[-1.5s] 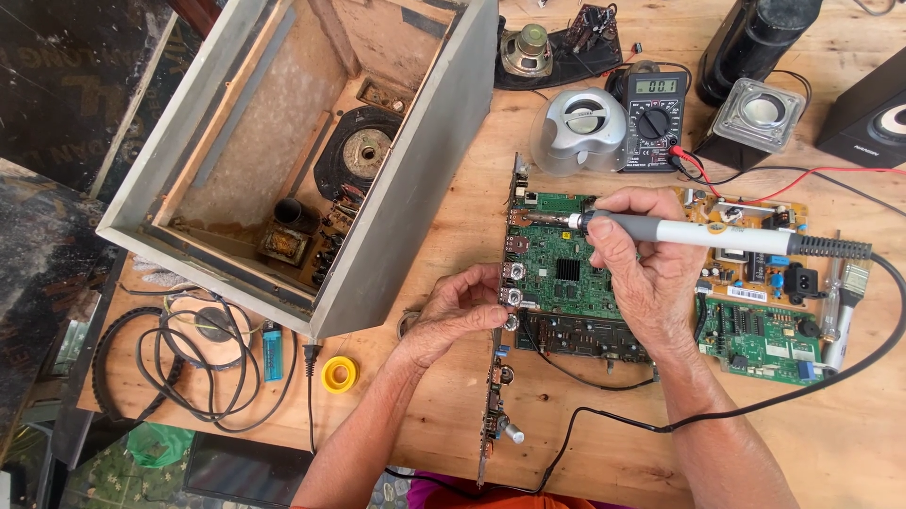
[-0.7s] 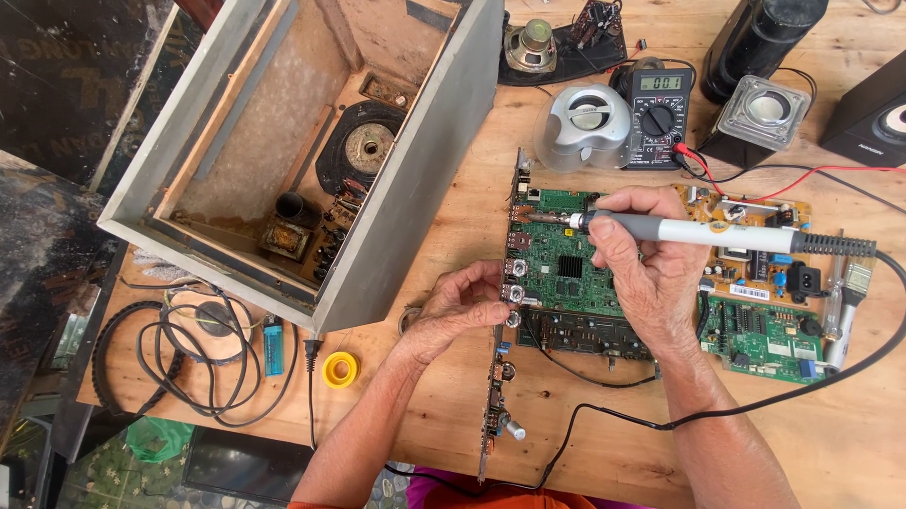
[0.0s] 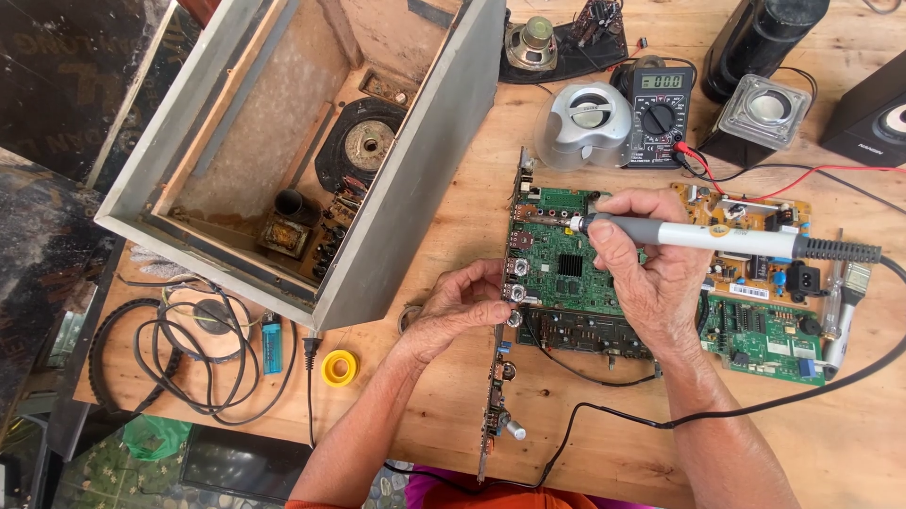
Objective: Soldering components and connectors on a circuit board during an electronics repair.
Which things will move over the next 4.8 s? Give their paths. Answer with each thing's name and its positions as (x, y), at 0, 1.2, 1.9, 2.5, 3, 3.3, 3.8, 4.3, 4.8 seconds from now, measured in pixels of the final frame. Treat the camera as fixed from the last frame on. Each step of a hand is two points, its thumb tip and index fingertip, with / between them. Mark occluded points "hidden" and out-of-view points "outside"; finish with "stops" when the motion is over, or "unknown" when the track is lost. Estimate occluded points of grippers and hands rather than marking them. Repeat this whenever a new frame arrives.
white and grey soldering iron: (688, 235) (660, 294) (678, 296) (672, 295) (665, 304) (693, 284) (683, 291) (679, 296) (671, 296)
right hand: (596, 219)/(603, 208) (567, 253)/(570, 239) (576, 263)/(584, 246) (575, 261)/(584, 245) (572, 263)/(578, 246) (576, 255)/(599, 234) (579, 265)/(594, 242) (572, 268)/(584, 247) (569, 267)/(579, 246)

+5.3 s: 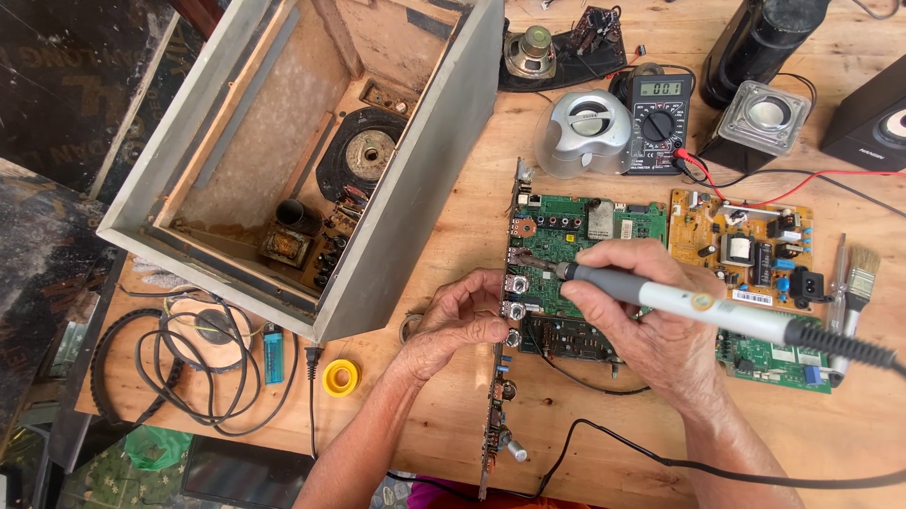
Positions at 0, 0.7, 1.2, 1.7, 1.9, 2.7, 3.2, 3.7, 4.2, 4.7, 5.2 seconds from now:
white and grey soldering iron: (684, 303) (684, 303) (685, 304) (662, 314) (690, 292) (659, 301) (659, 304) (669, 305) (668, 304) (668, 303) (656, 297)

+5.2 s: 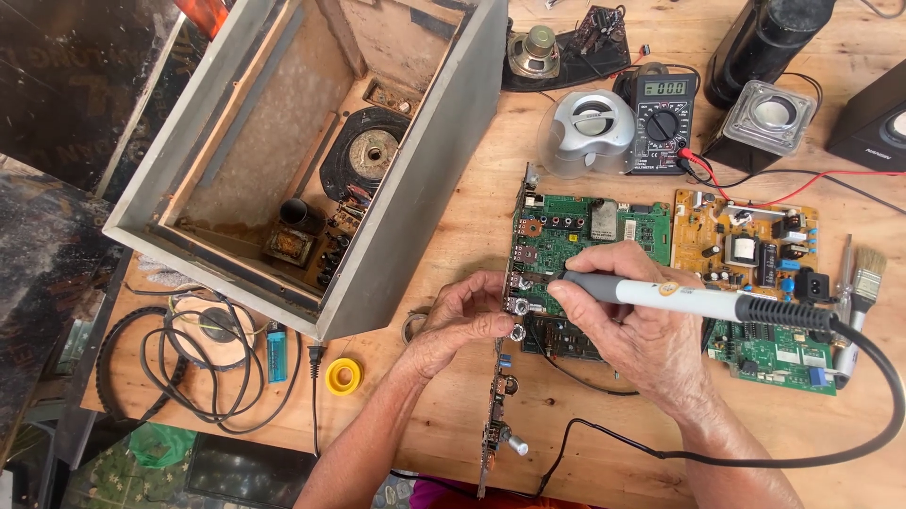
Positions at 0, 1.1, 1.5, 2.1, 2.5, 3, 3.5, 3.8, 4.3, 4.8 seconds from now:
white and grey soldering iron: (658, 296) (632, 342) (628, 337) (626, 333) (629, 329) (620, 334) (634, 324) (635, 324) (631, 326) (629, 328)
right hand: (559, 280)/(576, 263) (538, 309)/(563, 292) (535, 308)/(559, 291) (536, 304)/(559, 291) (537, 301)/(560, 288) (535, 299)/(558, 290) (543, 296)/(565, 285) (543, 295)/(566, 283) (539, 298)/(561, 286) (538, 302)/(561, 288)

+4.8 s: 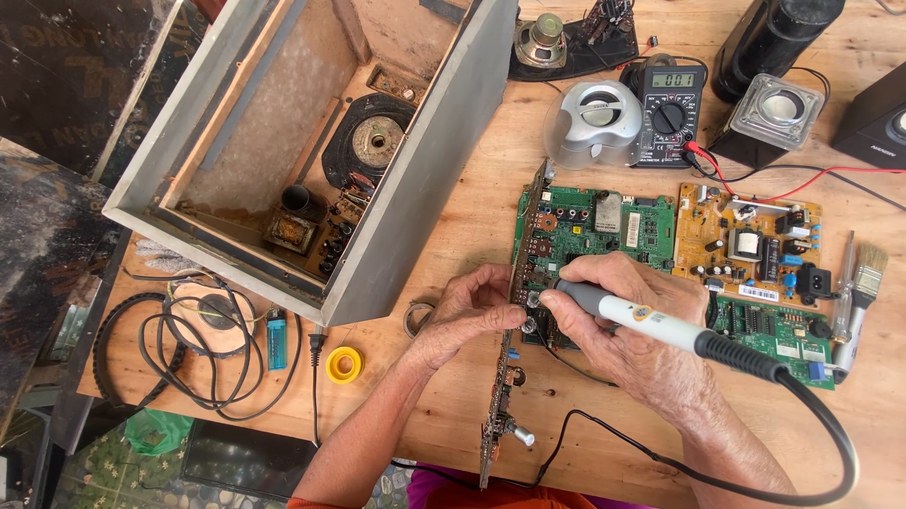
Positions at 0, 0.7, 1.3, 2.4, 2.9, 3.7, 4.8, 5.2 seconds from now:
white and grey soldering iron: (638, 318) (636, 317) (636, 314) (643, 306) (636, 301) (638, 290) (633, 294) (623, 300)
long narrow circuit board with knobs: (514, 322) (513, 321) (516, 315) (517, 316) (515, 312) (515, 309) stops
left hand: (521, 315)/(524, 287) (519, 314)/(524, 282) (521, 331)/(529, 271) (521, 332)/(528, 270) (519, 337)/(526, 265) (519, 332)/(525, 283) (522, 327)/(527, 274) (522, 326)/(525, 274)

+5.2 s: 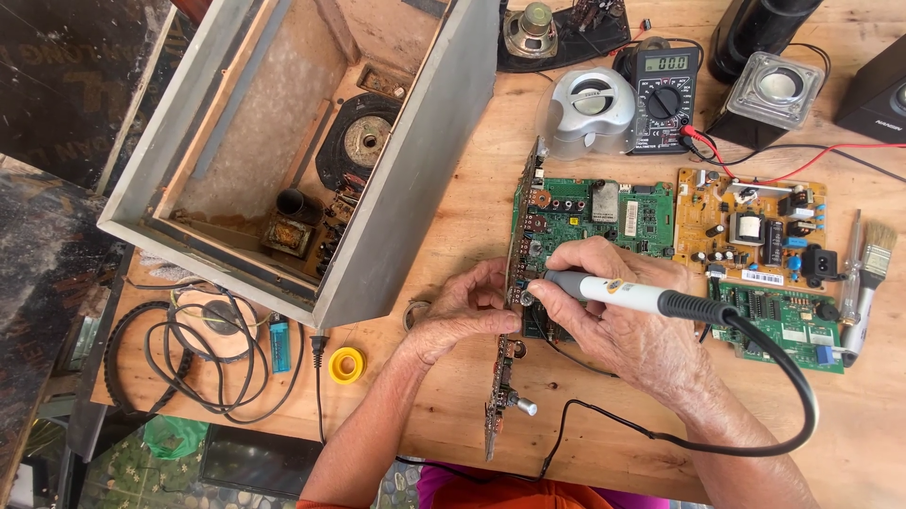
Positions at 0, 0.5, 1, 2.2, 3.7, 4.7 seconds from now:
white and grey soldering iron: (613, 291) (609, 294) (606, 298) (606, 288) (612, 310) (600, 292)
left hand: (517, 321)/(520, 269) (517, 329)/(524, 272) (516, 329)/(522, 269) (516, 328)/(518, 260) stops

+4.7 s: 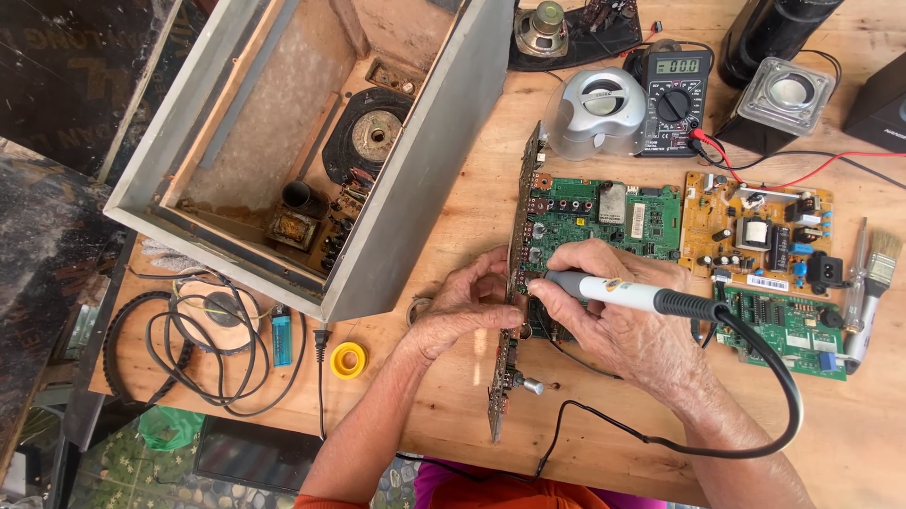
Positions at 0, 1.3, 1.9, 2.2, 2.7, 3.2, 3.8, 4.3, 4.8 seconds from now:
white and grey soldering iron: (612, 291) (609, 288) (603, 293) (597, 296) (592, 296) (593, 294) (588, 296) (585, 303) (577, 311)
left hand: (518, 320)/(521, 254) (519, 319)/(520, 251) (518, 320)/(519, 252) (518, 320)/(521, 253) (519, 320)/(520, 255) (517, 333)/(519, 248) (518, 337)/(527, 276) (517, 332)/(524, 266) (520, 332)/(513, 264)
right hand: (535, 280)/(562, 270) (536, 280)/(560, 269) (531, 285)/(559, 273) (531, 286)/(556, 272) (529, 289)/(556, 273) (527, 289)/(551, 274) (529, 290)/(553, 273) (523, 287)/(545, 275) (518, 290)/(535, 272)

